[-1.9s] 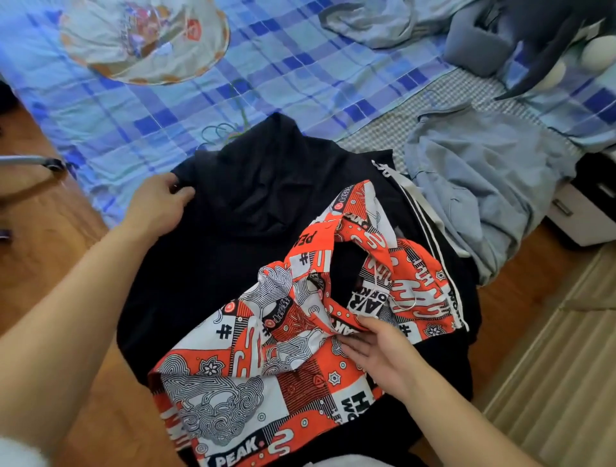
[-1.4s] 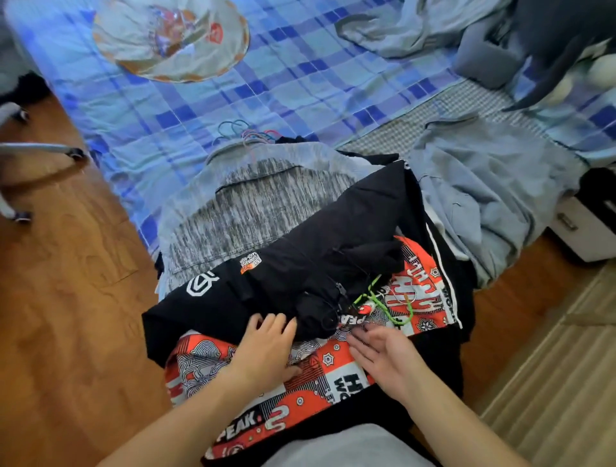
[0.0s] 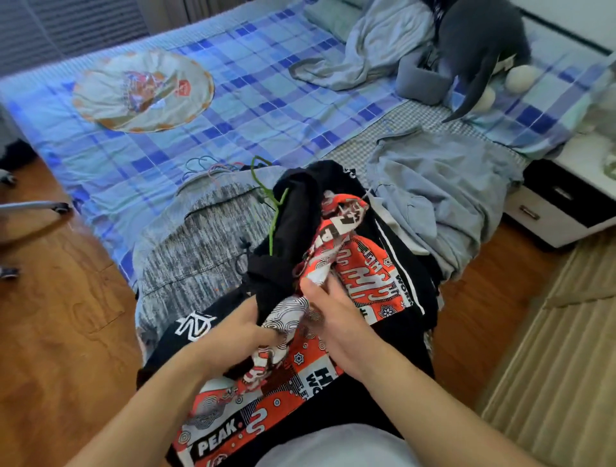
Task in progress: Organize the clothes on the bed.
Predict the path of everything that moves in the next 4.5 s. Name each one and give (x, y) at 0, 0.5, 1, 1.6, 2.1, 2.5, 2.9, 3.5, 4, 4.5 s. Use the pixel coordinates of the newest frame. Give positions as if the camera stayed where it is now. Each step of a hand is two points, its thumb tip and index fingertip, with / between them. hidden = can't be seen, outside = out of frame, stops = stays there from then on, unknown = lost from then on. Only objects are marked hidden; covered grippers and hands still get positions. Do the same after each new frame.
red and white patterned jacket: (308, 356) (377, 319) (534, 276) (503, 242) outside (613, 225) (507, 207) (517, 210) outside outside
black and gray hooded jacket: (284, 250) (252, 289) (284, 255) stops
gray denim jacket: (443, 193) (443, 193) (443, 193) (443, 193) (443, 193) (443, 193) (435, 176) (446, 172) (608, 122) outside
left hand: (285, 340)/(297, 303) (217, 265)/(217, 283) (410, 184)/(419, 185) outside outside (460, 207)/(457, 205) (399, 155)/(385, 159) (422, 137)/(421, 144) outside/(611, 89) outside
right hand: (297, 281)/(302, 272) (465, 248)/(456, 245) outside outside outside outside (547, 133)/(553, 128) (548, 138)/(556, 132) outside outside

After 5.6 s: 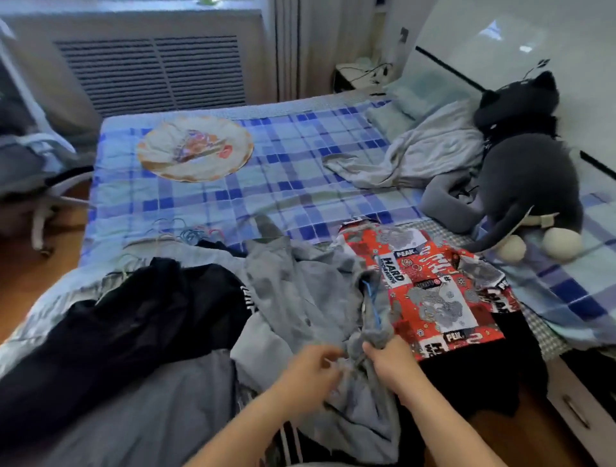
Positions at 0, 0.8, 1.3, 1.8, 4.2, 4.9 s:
black and gray hooded jacket: (135, 361) (145, 372) (155, 369) (121, 392) (396, 306) (396, 306)
gray denim jacket: (318, 323) (283, 331) (282, 342) (311, 326) (495, 342) (385, 308)
left hand: (341, 366)/(346, 357) (94, 355)/(60, 343) (110, 348)/(89, 352) (181, 295)/(173, 295) (314, 281)/(315, 271) (325, 269)/(324, 271)
right hand: (361, 347)/(364, 337) (268, 320)/(275, 320) (276, 333)/(281, 330) (339, 282)/(342, 277) (539, 228)/(558, 220) (390, 302)/(395, 299)

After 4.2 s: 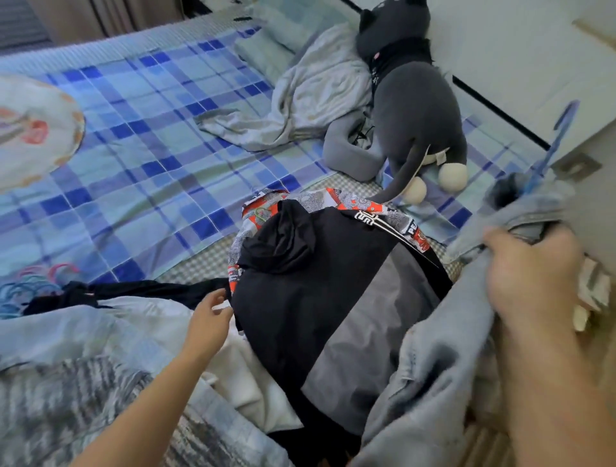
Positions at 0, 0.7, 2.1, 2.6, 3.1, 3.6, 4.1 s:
black and gray hooded jacket: (332, 303) (332, 303) (251, 200) (272, 181) stops
gray denim jacket: (452, 347) (318, 297) (298, 259) (318, 256) (329, 284) (347, 270) (347, 270)
left hand: (229, 309)/(227, 292) (241, 273)/(240, 276) (247, 225)/(248, 225) (270, 280)/(260, 257) (308, 331)/(302, 331) outside outside
right hand: (491, 218)/(506, 201) (322, 288)/(326, 280) (265, 159)/(263, 159) (351, 326)/(358, 309) (375, 340)/(372, 321) (319, 427)/(311, 421) outside

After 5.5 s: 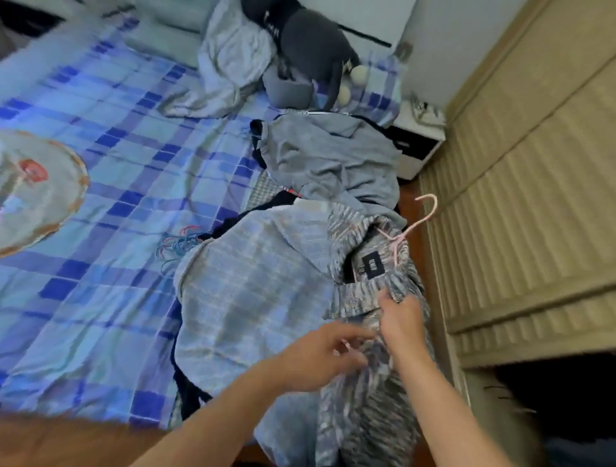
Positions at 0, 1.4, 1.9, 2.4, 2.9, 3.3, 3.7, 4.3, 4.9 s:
gray and white streaked jacket: (371, 347) (500, 222) (386, 120) (341, 154) (334, 145) (331, 144) (329, 157) (344, 164) (344, 164)
light blue plaid shirt: (255, 294) (255, 294) (255, 294) (255, 294) (255, 294) (255, 294) (255, 294) (255, 294) (314, 290)
left hand: (363, 353)/(373, 339) (304, 178)/(302, 173) (254, 224)/(247, 220) (248, 208)/(238, 208) (247, 206)/(231, 192) (247, 208)/(230, 192) (247, 209)/(230, 191) (217, 263)/(207, 243) (212, 305)/(205, 306)
right hand: (383, 287)/(397, 298) (607, 85)/(615, 96) (330, 90)/(329, 83) (306, 178)/(303, 181) (276, 151)/(281, 149) (282, 139)/(281, 141) (267, 170)/(268, 167) (267, 277)/(269, 262) (280, 310)/(277, 310)

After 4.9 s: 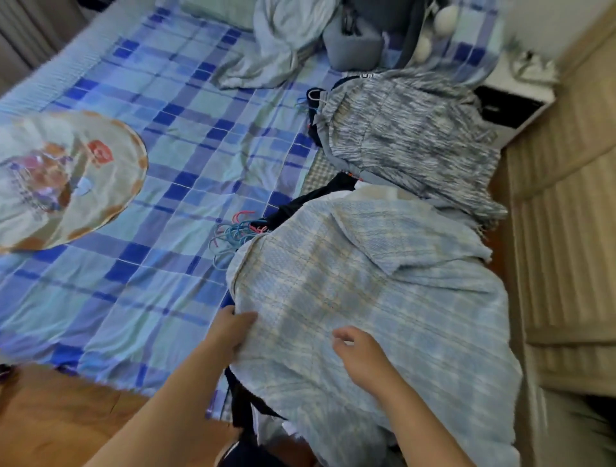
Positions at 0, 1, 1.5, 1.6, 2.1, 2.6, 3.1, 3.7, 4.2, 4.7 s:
light blue plaid shirt: (375, 308) outside outside outside outside (424, 139) (411, 123) (402, 127) (397, 126) (390, 126)
left hand: (258, 317)/(251, 314) (455, 218)/(466, 220) (571, 130)/(578, 135) (592, 84)/(597, 91) (360, 96)/(363, 95) (265, 181)/(265, 169) (268, 206)/(266, 180) stops
right hand: (335, 336)/(331, 331) outside outside outside outside (339, 144)/(346, 136) (353, 112)/(355, 110) (331, 133)/(339, 120) (331, 135)/(336, 128) (325, 134)/(329, 131)

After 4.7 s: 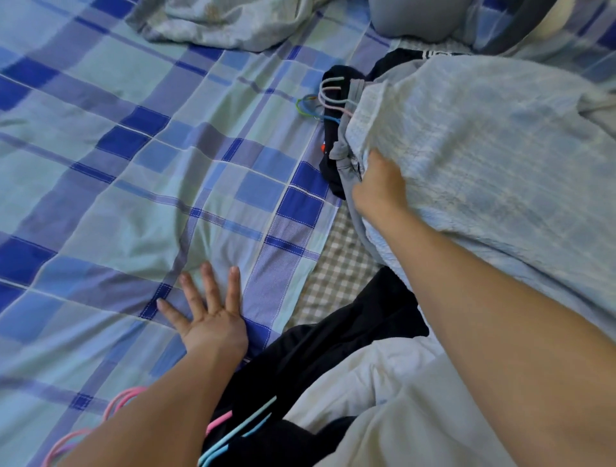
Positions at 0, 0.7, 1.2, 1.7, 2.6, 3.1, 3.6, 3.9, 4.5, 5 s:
light blue plaid shirt: (491, 168) (533, 215) stops
off-white hoodie with black lettering: (433, 424) (433, 424) (433, 424) outside hidden hidden hidden hidden hidden outside
left hand: (224, 320)/(222, 266) (191, 435)/(206, 395) outside unknown
right hand: (360, 173)/(368, 166) outside outside unknown

